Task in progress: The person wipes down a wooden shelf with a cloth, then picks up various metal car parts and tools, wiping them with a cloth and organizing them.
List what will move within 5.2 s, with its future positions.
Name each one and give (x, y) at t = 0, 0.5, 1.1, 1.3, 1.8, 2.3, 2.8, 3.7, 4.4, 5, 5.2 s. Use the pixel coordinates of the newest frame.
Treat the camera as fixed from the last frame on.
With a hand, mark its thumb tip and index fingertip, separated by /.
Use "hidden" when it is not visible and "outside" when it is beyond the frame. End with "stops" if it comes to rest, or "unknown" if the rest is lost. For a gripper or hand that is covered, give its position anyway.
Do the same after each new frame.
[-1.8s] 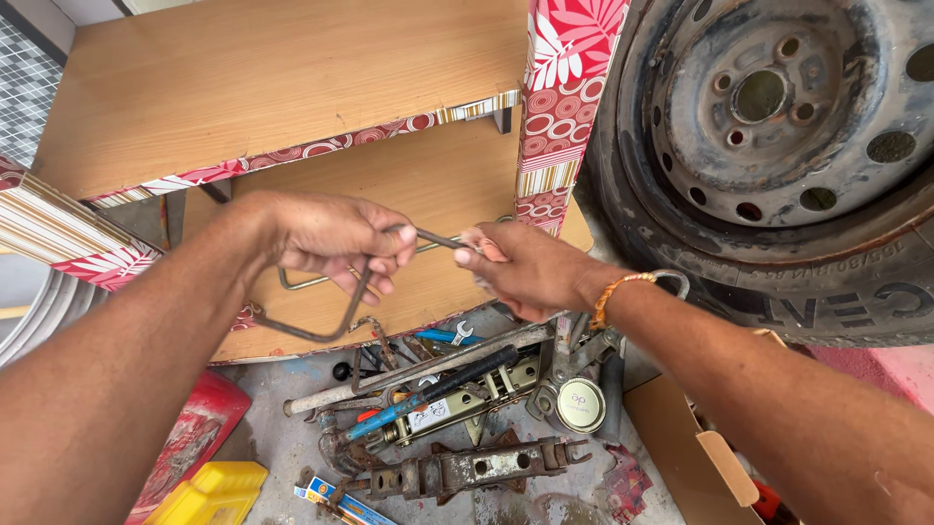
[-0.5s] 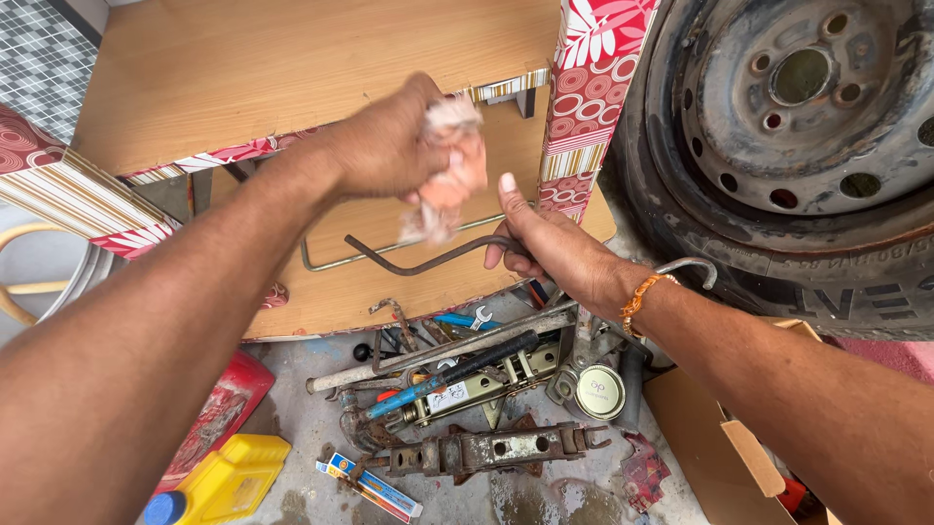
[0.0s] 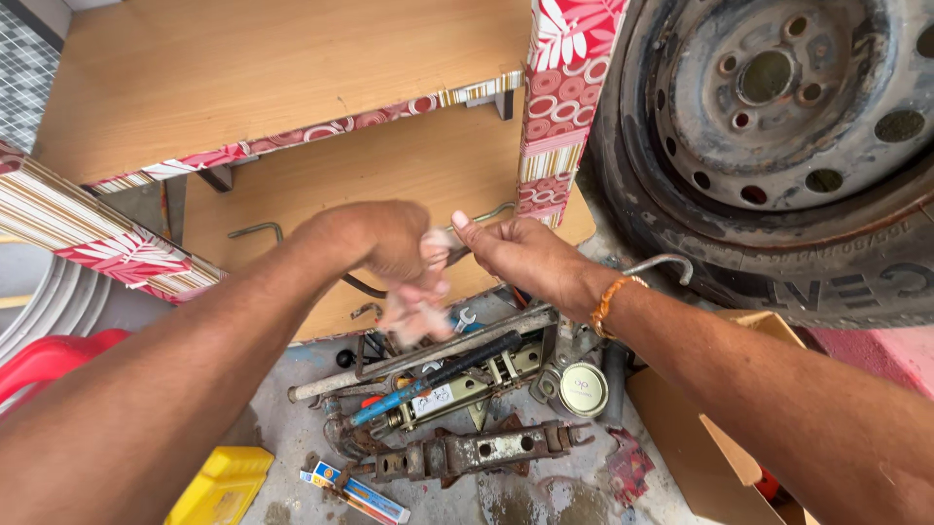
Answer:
pink cloth rag: (420, 292) (382, 343) (439, 252) (455, 220) (486, 160) (457, 177) (413, 229) (439, 211) (401, 302) (509, 259) (419, 303)
dark hooked jack crank handle: (489, 242) (478, 269) (468, 256) (485, 234) (524, 236) (480, 214) (464, 277) (432, 257) (451, 278) (420, 267) (426, 286)
left hand: (431, 289)/(410, 286) (393, 335)/(387, 339) (430, 267)/(412, 222) (440, 244)/(439, 223) (489, 246)/(459, 236) (424, 178)/(413, 233) (395, 294)/(385, 309) (400, 281)/(403, 298) (394, 297)/(396, 310) (336, 305)/(329, 311) (375, 301)/(369, 322)
right hand: (458, 213)/(492, 272) (446, 256)/(501, 290) (438, 247)/(490, 167) (435, 227)/(462, 192) (480, 171)/(476, 204) (449, 180)/(438, 187) (423, 254)/(443, 230) (468, 233)/(437, 190) (401, 330)/(397, 260) (511, 273)/(508, 251) (421, 324)/(424, 291)

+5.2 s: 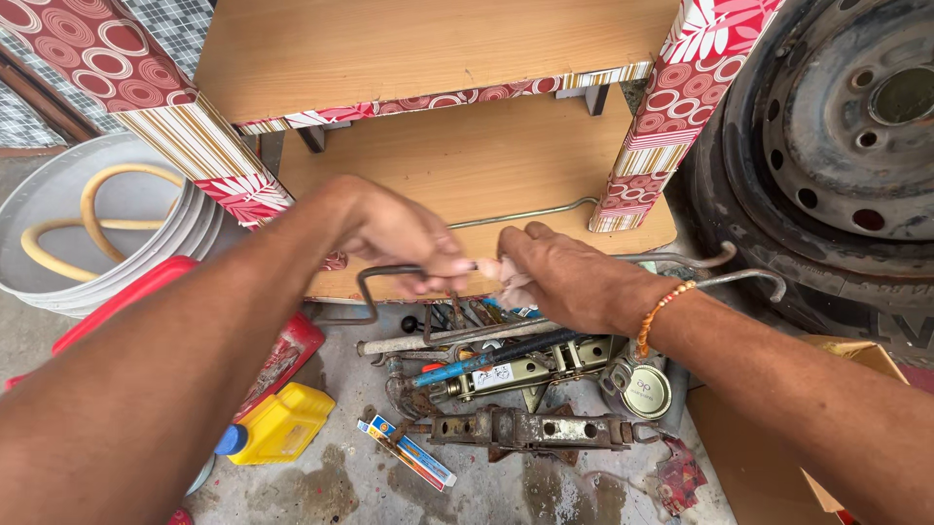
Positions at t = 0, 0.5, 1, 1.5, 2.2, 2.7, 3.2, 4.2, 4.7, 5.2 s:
pink cloth rag: (505, 280) (520, 259) (532, 262) (524, 267) (550, 250) (586, 259) (553, 217) (579, 255) (614, 299) (493, 317)
dark hooked jack crank handle: (511, 265) (448, 263) (450, 267) (463, 276) (492, 255) (476, 254) (487, 278) (455, 265) (550, 249) (512, 294)
left hand: (456, 273)/(448, 292) (475, 262)/(461, 288) (520, 257)/(499, 287) (523, 269)/(514, 279) (525, 256)/(522, 274) (498, 257)/(477, 274) (531, 271)/(520, 303) (548, 254)/(549, 278) (545, 250)/(534, 266) (502, 252)/(514, 247)
right hand: (505, 300)/(512, 269) (551, 270)/(537, 245) (571, 265)/(542, 243) (560, 273)/(538, 249) (578, 273)/(576, 240) (596, 258)/(604, 240) (592, 255)/(573, 216) (610, 278)/(584, 244) (598, 273)/(593, 299) (498, 309)/(493, 314)

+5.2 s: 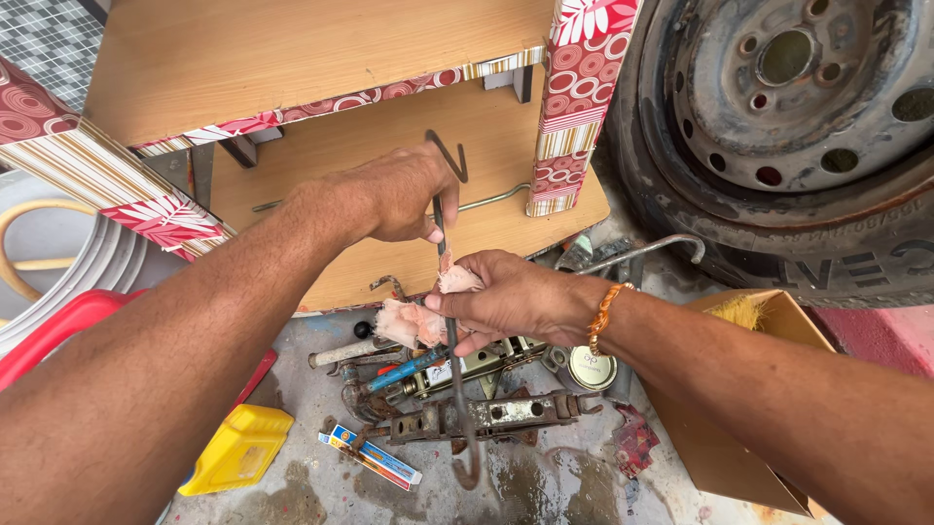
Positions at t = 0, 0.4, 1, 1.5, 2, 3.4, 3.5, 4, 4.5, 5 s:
pink cloth rag: (426, 309) (409, 286) (440, 272) (409, 241) (462, 230) (437, 239) (439, 237) (444, 241) (433, 237) (436, 217)
dark hooked jack crank handle: (445, 284) (419, 264) (374, 200) (383, 178) (380, 165) (388, 158) (385, 162) (385, 175) (397, 164) (397, 164)
left hand: (431, 243)/(444, 237) (457, 256)/(427, 268) (374, 230)/(376, 220) (385, 231)/(380, 189) (385, 221)/(383, 191) (382, 215)/(399, 152) (386, 220)/(398, 160) (383, 233)/(376, 199) (423, 236)/(412, 214) (414, 237)/(413, 213)
right hand: (428, 300)/(427, 306) (402, 293)/(401, 291) (443, 291)/(456, 244) (443, 249)/(409, 173) (461, 244)/(475, 227) (445, 251)/(443, 237) (444, 248)/(444, 233) (461, 253)/(451, 231) (454, 255)/(451, 226) (461, 239)/(450, 210)

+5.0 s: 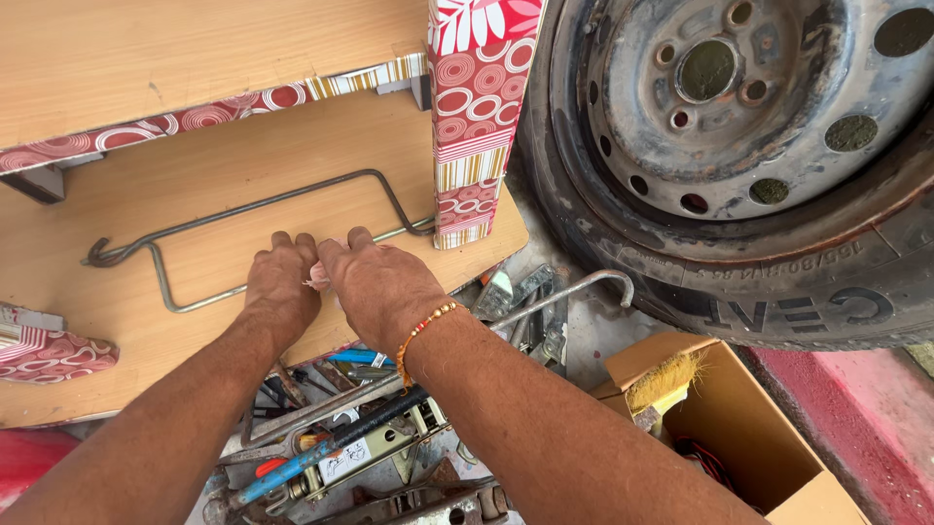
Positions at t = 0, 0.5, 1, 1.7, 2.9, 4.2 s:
pink cloth rag: (318, 273) (332, 279) (360, 288) (432, 310) (432, 303) (462, 363)
silver hooked jack crank handle: (493, 327) (493, 327) (493, 327) (493, 327) (439, 349) (389, 332)
left hand: (308, 283)/(304, 254) (378, 313)/(366, 257) (314, 296)/(309, 237) (328, 349)/(340, 320) (376, 389)/(393, 355) (388, 363)/(360, 349)
right hand: (352, 298)/(337, 262) (348, 292)/(337, 251) (387, 293)/(367, 283) (458, 328)/(443, 292) (462, 307)/(432, 301) (452, 363)/(458, 365)

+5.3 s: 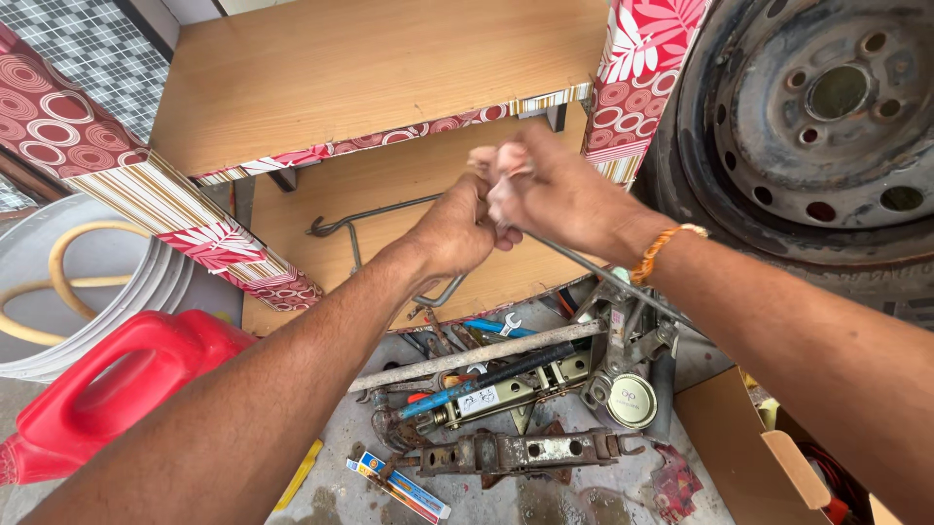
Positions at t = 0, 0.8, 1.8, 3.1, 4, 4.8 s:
pink cloth rag: (505, 182) (555, 266) (496, 230) (492, 171) (510, 275) (449, 262)
silver hooked jack crank handle: (584, 262) (607, 274) (536, 273) (557, 321) (525, 303) (477, 271)
left hand: (497, 232)/(495, 203) (482, 220)/(486, 208) (438, 157)/(491, 217) (484, 177)/(503, 210) (437, 237)/(452, 234) (423, 260)/(418, 273)
right hand: (498, 192)/(502, 175) (556, 283)/(548, 267) (494, 211)/(506, 207) (484, 187)/(494, 156) (484, 278)/(480, 289) (436, 286)/(447, 263)

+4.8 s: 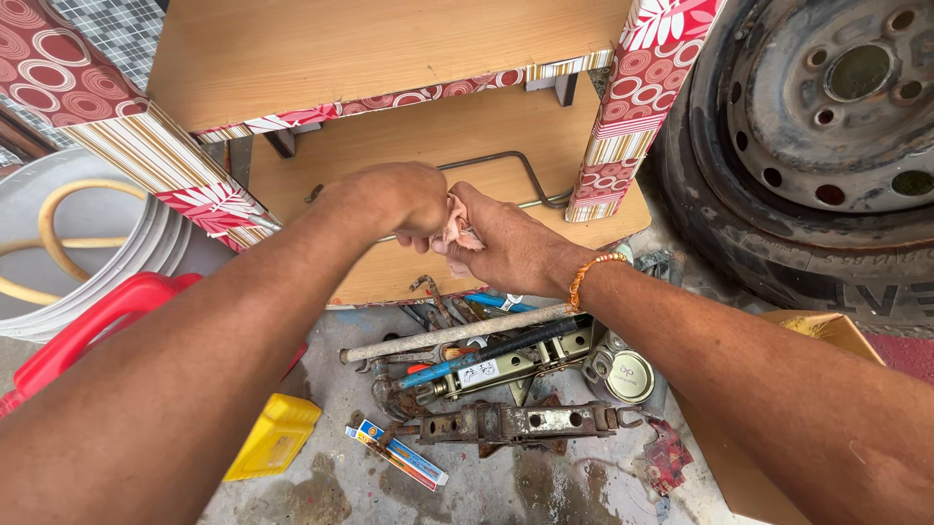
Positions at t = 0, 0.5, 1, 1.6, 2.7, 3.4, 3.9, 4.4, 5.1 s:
pink cloth rag: (458, 230) (492, 241) (522, 224) (531, 217) (547, 211) (493, 244) (563, 225) (534, 228) (566, 231)
silver hooked jack crank handle: (489, 241) (521, 270) (533, 235) (531, 237) (514, 221) (505, 242) (501, 238) (509, 232) (500, 235)
left hand: (430, 228)/(423, 242) (444, 189)/(424, 225) (446, 143)/(418, 196) (443, 146)/(418, 203) (424, 196)/(391, 242) (484, 235)/(468, 272) (501, 240)/(474, 269) (488, 241)/(472, 258) (468, 242)/(461, 258)
right hand: (444, 255)/(456, 232) (479, 267)/(477, 253) (501, 236)/(492, 231) (502, 215)/(519, 242) (545, 225)/(551, 208) (508, 272)/(504, 248) (593, 240)/(570, 229) (558, 253)/(542, 234) (550, 254)/(569, 247)

